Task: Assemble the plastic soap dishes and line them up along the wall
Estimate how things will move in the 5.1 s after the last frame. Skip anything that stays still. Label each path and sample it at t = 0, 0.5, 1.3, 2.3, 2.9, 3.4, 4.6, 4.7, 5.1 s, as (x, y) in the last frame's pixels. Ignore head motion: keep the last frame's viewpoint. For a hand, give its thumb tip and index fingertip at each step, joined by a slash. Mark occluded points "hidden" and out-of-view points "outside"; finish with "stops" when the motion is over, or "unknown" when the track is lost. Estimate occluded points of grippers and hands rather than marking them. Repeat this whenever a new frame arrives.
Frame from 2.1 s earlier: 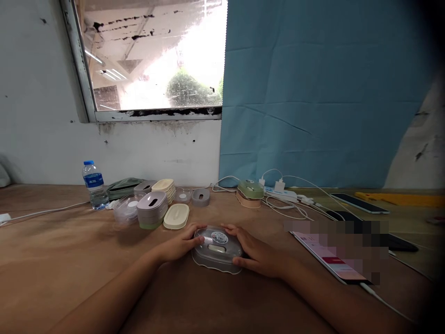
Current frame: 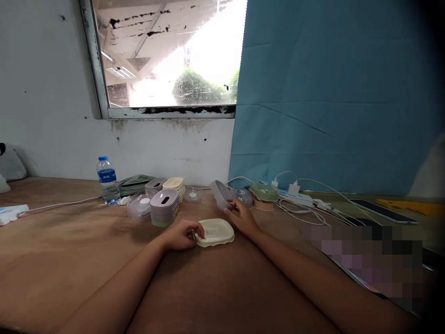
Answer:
cream soap dish base: (214, 232) (246, 258) (244, 267) (237, 278) (234, 286) (236, 286) (236, 289) (237, 288) (237, 293)
gray slotted soap dish insert: (223, 196) (247, 231) (247, 249) (240, 256) (234, 266) (235, 265) (235, 268) (236, 268) (237, 272)
clear lid with sticker: (193, 194) (193, 194) (197, 196) (201, 202) (224, 217) (237, 211) (237, 254) (237, 255) (238, 260)
left hand: (194, 243)/(205, 239) (199, 231)/(207, 224) (193, 202)/(198, 197) (205, 219)/(208, 221) (219, 237)/(224, 244) (209, 213)/(200, 213) (208, 235)/(204, 229) (208, 237)/(204, 232) (218, 253)/(222, 240)
right hand: (226, 209)/(227, 205) (268, 248)/(266, 241) (266, 276)/(267, 255) (261, 287)/(240, 261) (258, 304)/(234, 272) (249, 256)/(246, 227) (257, 292)/(242, 242) (258, 294)/(241, 243) (267, 309)/(243, 246)

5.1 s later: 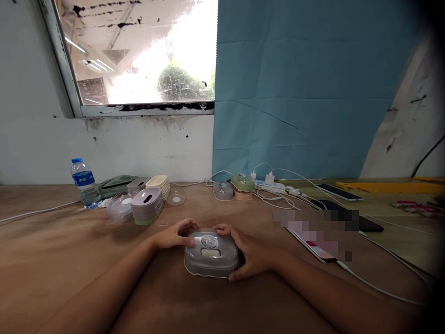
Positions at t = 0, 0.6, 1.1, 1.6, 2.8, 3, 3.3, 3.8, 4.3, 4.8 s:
cream soap dish base: (211, 274) (210, 273) (210, 272) (209, 270) hidden hidden hidden (224, 190) stops
gray slotted soap dish insert: (211, 256) (211, 256) (211, 254) (211, 252) (221, 184) (221, 184) (220, 184) (224, 184) stops
clear lid with sticker: (210, 245) (211, 245) (211, 244) (211, 243) (221, 179) (221, 179) (220, 178) (224, 178) stops
clear lid with sticker: (177, 198) (177, 198) (177, 198) (177, 198) (177, 198) (177, 198) (177, 198) (178, 200) (216, 214) (234, 208)
left hand: (196, 242)/(201, 230) (197, 243)/(201, 231) (198, 242)/(202, 229) (197, 240)/(202, 228) (173, 211)/(173, 210) (174, 212)/(174, 211) (176, 214)/(180, 209) (179, 207)/(185, 201) (205, 222)/(213, 217) (167, 182)/(168, 177)
right hand: (237, 284)/(219, 233) (236, 281)/(218, 234) (235, 278)/(218, 234) (235, 277)/(219, 235) (217, 189)/(222, 177) (216, 188)/(223, 176) (216, 187)/(221, 174) (213, 249)/(204, 237) (231, 220)/(222, 209) (242, 215)/(236, 215)

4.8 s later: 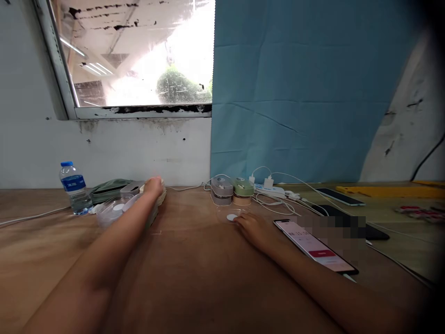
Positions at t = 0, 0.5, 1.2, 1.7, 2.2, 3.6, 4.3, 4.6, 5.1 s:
clear lid with sticker: (232, 215) (234, 215) (233, 216) (233, 216) (234, 216) (210, 226) (203, 229) (202, 232) (198, 237)
cream soap dish base: (157, 186) (158, 176) (205, 245) (205, 245) (205, 245) (205, 245) (200, 257) (199, 259) (196, 263)
gray slotted soap dish insert: (139, 204) (139, 204) (139, 204) (141, 201) (208, 231) (203, 245) (202, 241) (201, 244) (197, 248)
left hand: (162, 186)/(163, 181) (165, 184)/(165, 178) (179, 232)/(185, 221) (148, 209)/(146, 200) (201, 249)/(204, 229) (192, 231)/(187, 210) (173, 214)/(172, 213) (184, 230)/(180, 220) (180, 228)/(177, 217)
right hand: (240, 223)/(234, 222) (244, 223)/(236, 219) (240, 227)/(232, 215) (239, 227)/(232, 216) (239, 227)/(234, 217) (223, 247)/(224, 228) (210, 246)/(212, 221) (209, 256)/(208, 226) (217, 270)/(203, 241)

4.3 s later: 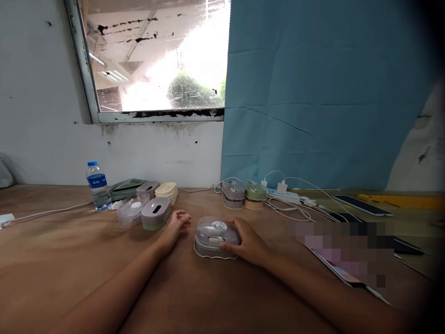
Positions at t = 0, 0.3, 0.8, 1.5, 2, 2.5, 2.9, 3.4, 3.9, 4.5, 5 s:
clear lid with sticker: (218, 229) (216, 233) (212, 237) (213, 193) stops
cream soap dish base: (216, 255) (215, 257) (211, 261) (211, 207) (215, 206) stops
gray slotted soap dish insert: (216, 241) (215, 244) (212, 248) (212, 199) stops
gray slotted soap dish insert: (156, 209) (156, 209) (156, 209) (156, 209) (157, 206) (210, 218) (229, 242) (230, 240) (247, 213) (229, 246) (229, 247)
cream soap dish base: (165, 188) (165, 188) (165, 188) (165, 188) (165, 188) (165, 188) (165, 188) (171, 187) (210, 214) (227, 265) (226, 265)
left hand: (188, 214)/(186, 212) (199, 230)/(193, 220) (195, 228)/(191, 217) (191, 227)/(190, 215) (164, 215)/(163, 202) (206, 235)/(215, 223) (205, 222)/(212, 217) (168, 194)/(172, 191) (198, 227)/(199, 223) (173, 213)/(174, 209) (145, 205)/(143, 196)
right hand: (224, 246)/(225, 223) (224, 256)/(222, 227) (232, 270)/(217, 241) (208, 205)/(207, 196) (214, 229)/(207, 221) (244, 241)/(238, 228) (243, 264)/(233, 247) (243, 265)/(234, 245) (253, 235)/(248, 221) (243, 273)/(236, 250) (245, 277)/(228, 233)

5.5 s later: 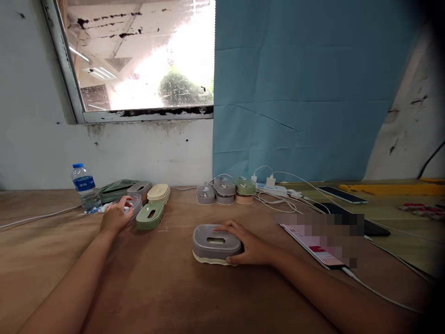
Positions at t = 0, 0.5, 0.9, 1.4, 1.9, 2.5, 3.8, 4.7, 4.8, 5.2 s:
gray slotted soap dish insert: (217, 241) (216, 242) (216, 241) (211, 241) (211, 244) (208, 240) (212, 247) (202, 244) (200, 233) (202, 185)
cream soap dish base: (214, 260) (212, 260) (211, 258) (205, 259) (206, 261) hidden (211, 261) (199, 259) (197, 246) (200, 229)
clear lid with sticker: (126, 206) (127, 205) (141, 187) (184, 211) (191, 208) (221, 232) (211, 236) (201, 232) (199, 223) (201, 179)
left hand: (131, 208)/(132, 200) (131, 205)/(130, 200) (137, 190)/(127, 192) (169, 210)/(163, 212) (171, 212)/(166, 209) (209, 266)/(208, 256) (191, 230)/(191, 226) (176, 217)/(175, 217) (168, 212)/(167, 213) (166, 214)/(163, 212)
right hand: (230, 265)/(215, 231) (231, 267)/(215, 232) (232, 267)/(216, 237) (219, 266)/(205, 245) (220, 255)/(211, 224) (215, 260)/(223, 214) (225, 261)/(214, 232) (217, 269)/(204, 228) (211, 253)/(201, 218) (197, 192)/(203, 177)

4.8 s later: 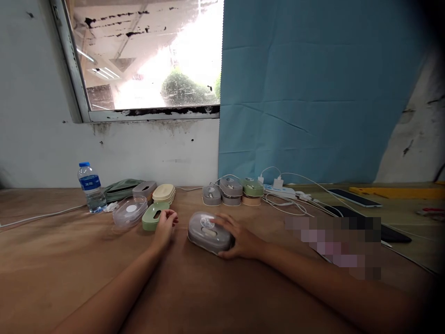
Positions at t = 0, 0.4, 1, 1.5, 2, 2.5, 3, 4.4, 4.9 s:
gray slotted soap dish insert: (210, 236) (209, 186) (210, 190) (216, 190) stops
cream soap dish base: (207, 250) (210, 232) (213, 210) (215, 196) stops
clear lid with sticker: (209, 225) (209, 180) (210, 184) (215, 184) stops
cream soap dish base: (163, 191) (163, 191) (163, 191) (168, 190) (202, 201) (227, 254) (227, 252) (227, 265) (225, 267)
green slotted soap dish insert: (154, 216) (154, 216) (154, 216) (154, 216) (154, 216) (154, 216) (186, 213) (229, 247) (230, 248)
left hand: (176, 213)/(175, 214) (174, 215)/(170, 212) (161, 210)/(160, 207) (167, 197)/(170, 193) (193, 213)/(193, 209) (188, 230)/(191, 221) (185, 223)/(182, 214) (209, 264)/(215, 253) (152, 210)/(151, 199)
right hand: (221, 256)/(211, 220) (204, 193)/(210, 177) (202, 191)/(209, 180) (235, 280)/(233, 276) (248, 245)/(239, 230) (246, 275)/(232, 248) (244, 263)/(235, 229) (245, 272)/(228, 237) (247, 274)/(230, 239)

